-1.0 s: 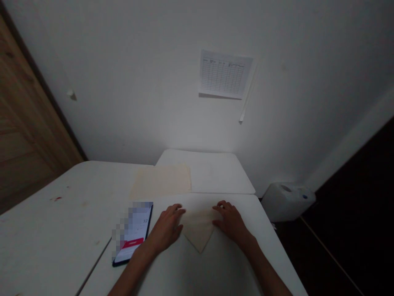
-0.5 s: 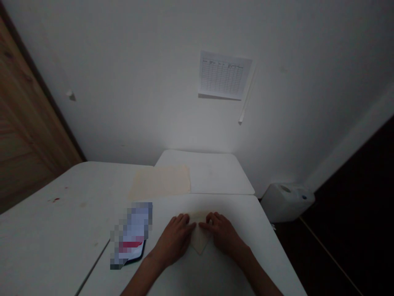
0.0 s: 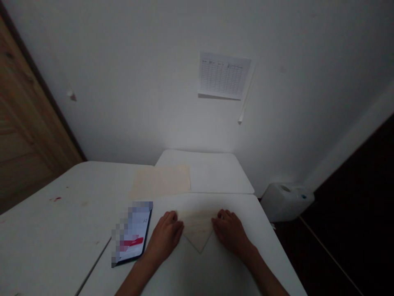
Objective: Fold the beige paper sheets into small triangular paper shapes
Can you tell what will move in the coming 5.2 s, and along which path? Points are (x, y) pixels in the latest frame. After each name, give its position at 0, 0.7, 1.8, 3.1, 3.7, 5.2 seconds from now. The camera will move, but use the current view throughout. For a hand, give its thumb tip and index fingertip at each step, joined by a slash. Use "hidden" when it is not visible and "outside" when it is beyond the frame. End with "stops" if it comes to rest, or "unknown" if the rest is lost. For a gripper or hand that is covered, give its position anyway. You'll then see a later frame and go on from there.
folded beige paper triangle: (199, 229) (199, 229) (202, 207) (202, 226) (202, 224) (198, 223)
left hand: (181, 226)/(181, 231) (181, 224)/(185, 216) (182, 213)/(191, 211) (188, 234)/(186, 235) (189, 225)/(189, 227) (188, 227)/(190, 224)
right hand: (216, 224)/(213, 223) (210, 226)/(207, 210) (219, 211)/(213, 210) (219, 232)/(217, 232) (218, 225)/(216, 217) (207, 242)/(200, 233)

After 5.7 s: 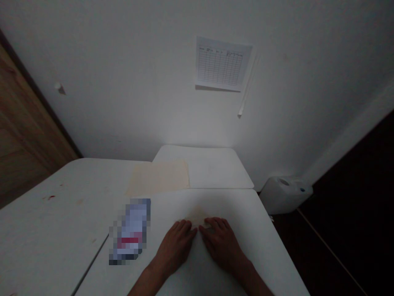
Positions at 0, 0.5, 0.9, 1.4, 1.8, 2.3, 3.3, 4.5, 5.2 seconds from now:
left hand: (188, 238)/(198, 232) (189, 239)/(198, 232) (189, 238)/(198, 231) (189, 237)/(198, 232) (193, 229)/(198, 229) (193, 227)/(196, 224) (178, 247)/(185, 233) (189, 247)/(197, 227) (188, 246)/(197, 227)
right hand: (206, 236)/(199, 228) (209, 239)/(202, 229) (212, 237)/(206, 228) (227, 233)/(222, 225) (213, 224)/(209, 214) (208, 230)/(201, 229) (208, 232)/(200, 230) (210, 237)/(204, 225) (209, 239)/(203, 223)

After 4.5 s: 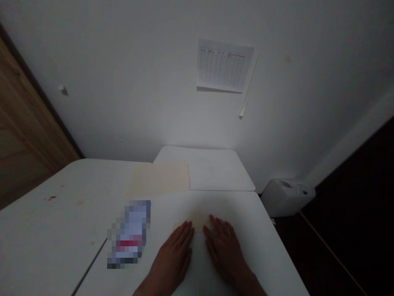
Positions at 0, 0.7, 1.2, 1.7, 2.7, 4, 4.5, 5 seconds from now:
left hand: (188, 250)/(197, 230) (188, 249)/(197, 230) (188, 254)/(191, 230) (182, 238)/(182, 229) (187, 224)/(190, 214) (185, 224)/(189, 217) (185, 234)/(191, 234) (187, 240)/(194, 235)
right hand: (210, 241)/(204, 228) (210, 243)/(203, 226) (209, 245)/(203, 226) (209, 244)/(203, 228) (212, 219)/(210, 209) (206, 228)/(203, 231) (208, 228)/(201, 223) (208, 226)/(203, 221)

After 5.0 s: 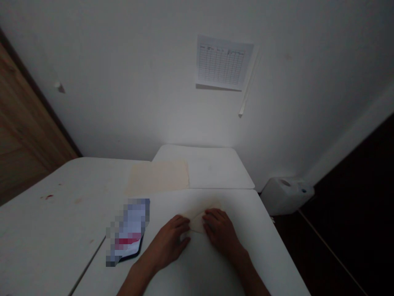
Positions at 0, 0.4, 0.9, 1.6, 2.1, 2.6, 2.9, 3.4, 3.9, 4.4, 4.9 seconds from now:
left hand: (187, 238)/(194, 232) (187, 236)/(192, 238) (185, 237)/(191, 237) (189, 226)/(191, 231) (189, 227)/(191, 230) (181, 242)/(191, 234) (180, 243)/(190, 233) (178, 241)/(185, 232) (181, 243)/(192, 234) (178, 241)/(185, 233) (174, 235)/(183, 231)
right hand: (207, 224)/(203, 219) (203, 229)/(198, 228) (201, 232)/(199, 233) (199, 232)/(199, 235) (200, 238)/(194, 237) (199, 238)/(192, 236) (200, 238)/(190, 232) (199, 237)/(192, 235) (199, 238)/(191, 234) (200, 237)/(193, 236) (218, 213)/(219, 198)

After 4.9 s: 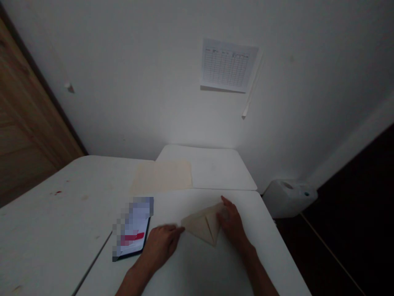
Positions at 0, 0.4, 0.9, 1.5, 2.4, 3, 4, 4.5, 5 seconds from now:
folded beige paper triangle: (206, 224) (201, 219) (200, 213) (199, 213) (195, 212) (196, 215) (197, 215) (198, 215) (198, 223)
left hand: (177, 234)/(185, 230) (190, 234)/(196, 226) (213, 236)/(214, 231) (214, 232)/(213, 236) (212, 224)/(214, 228) (205, 235)/(215, 232) (206, 236)/(216, 233) (206, 237)/(215, 235) (182, 213)/(182, 196)
right hand: (221, 214)/(221, 199) (219, 216)/(216, 206) (219, 218)/(217, 204) (219, 218)/(218, 205) (224, 236)/(216, 227) (224, 237)/(215, 227) (223, 237)/(213, 227) (224, 233)/(218, 224) (223, 222)/(223, 211)

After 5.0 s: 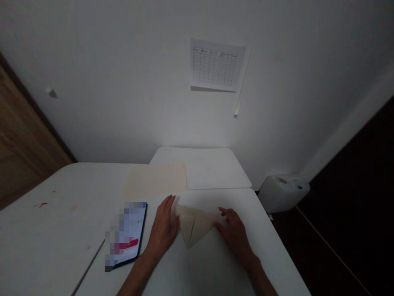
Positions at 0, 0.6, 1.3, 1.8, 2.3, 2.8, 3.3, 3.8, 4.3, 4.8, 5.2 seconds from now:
folded beige paper triangle: (194, 225) (194, 233) (194, 233) (194, 233) (194, 233) (194, 233) (196, 227) (199, 217) (196, 217) (200, 217) (201, 216)
left hand: (178, 216)/(176, 199) (179, 222)/(183, 224) (180, 235)/(184, 225) (185, 238)/(193, 228) (183, 235)/(188, 226) (179, 224)/(185, 220) (179, 219)/(181, 219) (176, 229)/(185, 228) (181, 234)/(187, 230) (192, 242)/(196, 224) (187, 242)/(189, 226)
right hand: (218, 222)/(219, 211) (216, 223)/(212, 222) (221, 228)/(212, 225) (205, 231)/(195, 225) (215, 235)/(204, 223) (211, 226)/(207, 225) (211, 218)/(209, 218) (222, 224)/(215, 223) (208, 232)/(201, 223) (212, 233)/(206, 221) (220, 232)/(214, 220)

